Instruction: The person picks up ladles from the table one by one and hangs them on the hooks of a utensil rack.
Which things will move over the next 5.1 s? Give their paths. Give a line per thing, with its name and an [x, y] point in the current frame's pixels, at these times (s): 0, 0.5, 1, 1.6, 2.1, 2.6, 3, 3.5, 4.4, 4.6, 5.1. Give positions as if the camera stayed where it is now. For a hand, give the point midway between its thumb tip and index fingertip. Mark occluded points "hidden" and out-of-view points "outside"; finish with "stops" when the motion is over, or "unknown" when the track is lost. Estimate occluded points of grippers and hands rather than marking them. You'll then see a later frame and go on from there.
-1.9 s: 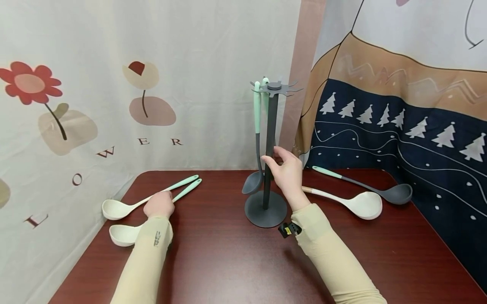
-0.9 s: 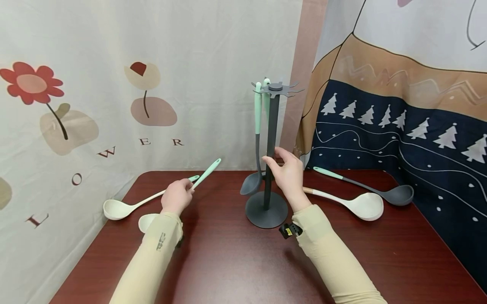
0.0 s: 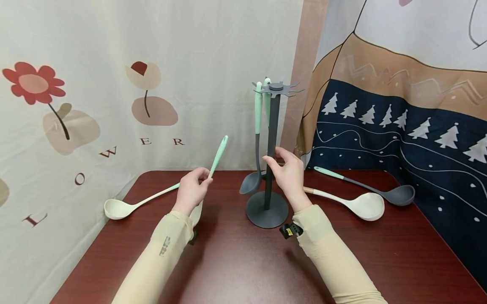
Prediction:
cream squarish ladle with mint handle: [208, 180] [218, 173] [223, 166] [231, 158] [236, 153] [242, 150] [247, 152] [251, 154] stops
left hand: [205, 179] [214, 171] [221, 164] [227, 156] [233, 152] [239, 149] [244, 151] [247, 152] [230, 156] [227, 157] [222, 161]

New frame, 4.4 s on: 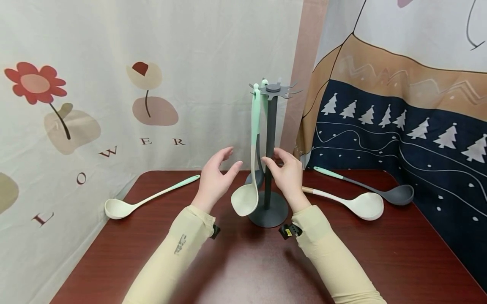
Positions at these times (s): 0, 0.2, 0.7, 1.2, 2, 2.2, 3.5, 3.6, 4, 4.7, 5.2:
left hand: [230, 155] [227, 156] [222, 160] [211, 168] [191, 174] [186, 175] [165, 180] [166, 182] [165, 188] [158, 194] [155, 198]

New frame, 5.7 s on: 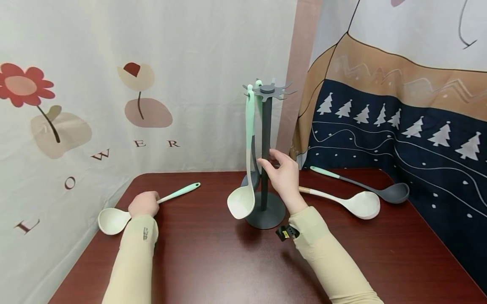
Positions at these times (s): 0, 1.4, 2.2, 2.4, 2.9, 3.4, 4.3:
cream round ladle with mint handle: [148, 205] [187, 195] [199, 192] [200, 190] [201, 179] [215, 171] [248, 168]
left hand: [149, 204] [184, 195] [194, 195] [194, 194] [196, 183] [211, 178] [243, 177]

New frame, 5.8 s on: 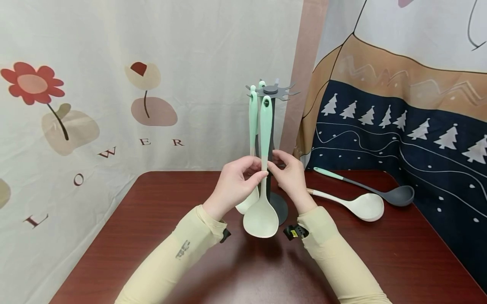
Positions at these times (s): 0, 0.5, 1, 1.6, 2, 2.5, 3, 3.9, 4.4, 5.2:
white ladle with wooden handle: [342, 202] [342, 202] [342, 202] [342, 202] [342, 202] [342, 202] [342, 202] [342, 202] [342, 202] [331, 195]
left hand: [260, 172] [256, 164] [244, 146] [242, 116] [248, 102] [253, 96] stops
right hand: [262, 158] [265, 159] [274, 164] [286, 179] [295, 186] [304, 191] [310, 191] [316, 192] [317, 195] [322, 195]

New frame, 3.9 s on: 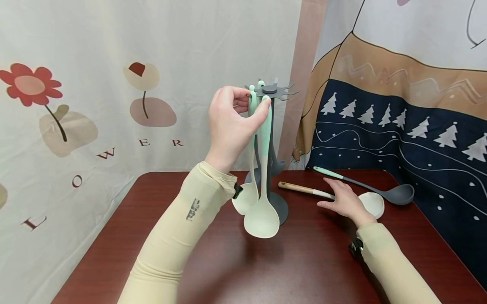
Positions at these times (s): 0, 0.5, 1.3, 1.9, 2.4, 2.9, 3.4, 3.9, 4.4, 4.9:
white ladle with wooden handle: [333, 198] [333, 198] [333, 196] [331, 189] [332, 186] [328, 177] [324, 169] [320, 155] [316, 144] [308, 138]
right hand: [316, 191] [317, 194] [322, 195] [322, 187] [325, 183] [322, 177] [318, 169] [313, 160] [308, 150] [300, 144]

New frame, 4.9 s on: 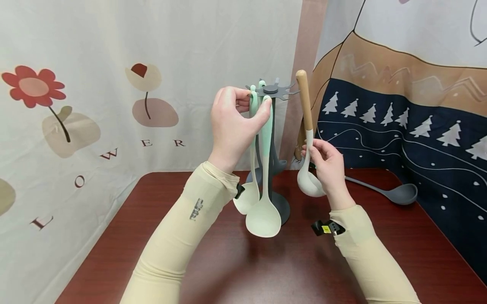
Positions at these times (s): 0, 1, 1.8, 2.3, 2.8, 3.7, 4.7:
white ladle with wooden handle: [310, 138] [297, 142] [291, 140] stops
right hand: [302, 144] [290, 150] [292, 152] [301, 160] [309, 166] [328, 174] [346, 181]

